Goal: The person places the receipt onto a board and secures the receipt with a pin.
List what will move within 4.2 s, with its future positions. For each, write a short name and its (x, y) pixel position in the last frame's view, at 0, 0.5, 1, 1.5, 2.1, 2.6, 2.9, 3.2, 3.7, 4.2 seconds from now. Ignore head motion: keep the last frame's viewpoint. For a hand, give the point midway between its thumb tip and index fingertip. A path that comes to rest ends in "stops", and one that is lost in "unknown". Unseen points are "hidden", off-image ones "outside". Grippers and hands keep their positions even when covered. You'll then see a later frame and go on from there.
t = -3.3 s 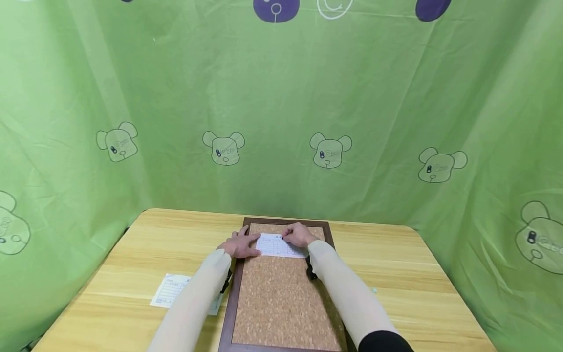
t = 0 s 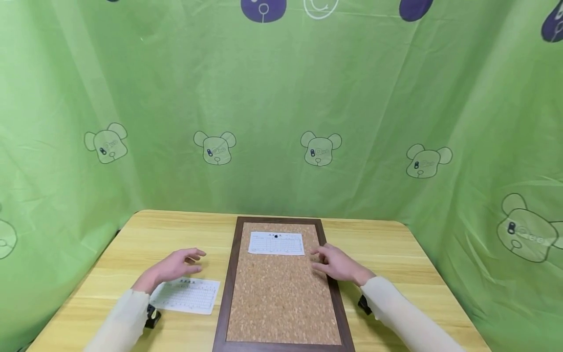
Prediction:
left hand: (219, 260) (201, 269) (191, 275) (188, 282) (189, 284) (186, 287) (186, 281) (185, 282) (184, 283) (184, 277)
right hand: (324, 257) (332, 269) (337, 275) stops

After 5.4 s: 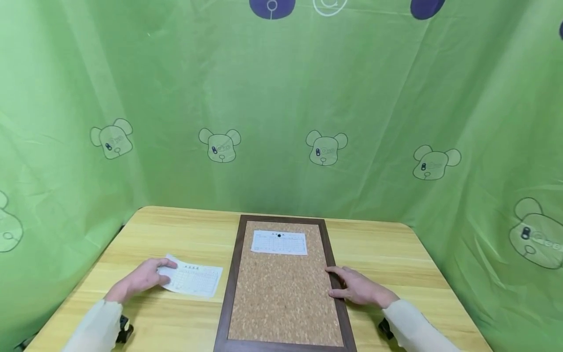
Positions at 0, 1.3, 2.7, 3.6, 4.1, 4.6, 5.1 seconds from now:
white paper receipt: (190, 279) (192, 271) (196, 263) (201, 263) stops
left hand: (189, 273) (188, 269) (193, 261) (198, 260) stops
right hand: (338, 276) (339, 276) (328, 265) (259, 255) (245, 257) (240, 259) (240, 261)

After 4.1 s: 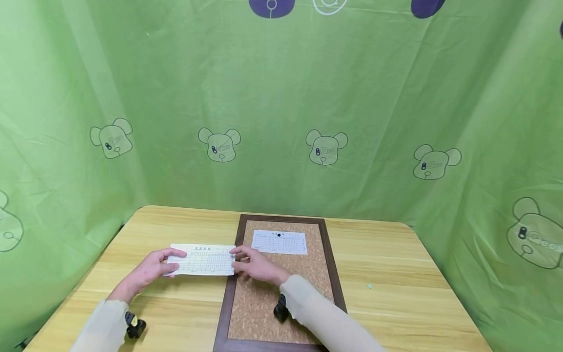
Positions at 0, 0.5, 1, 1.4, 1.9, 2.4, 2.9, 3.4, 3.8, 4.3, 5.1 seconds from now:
white paper receipt: (202, 260) (202, 261) (204, 262) (207, 262) (215, 261) (225, 260) (236, 262) (245, 263) (254, 265) (261, 267) (273, 273)
left hand: (199, 259) (199, 260) (200, 260) (203, 260) (212, 261) (221, 259) (231, 260) (241, 263) (249, 264) (257, 265) (270, 271)
right hand: (245, 257) (240, 259) (240, 261) (243, 263) (252, 261) (262, 261) (272, 261) (282, 263) (290, 264) (297, 266) (310, 271)

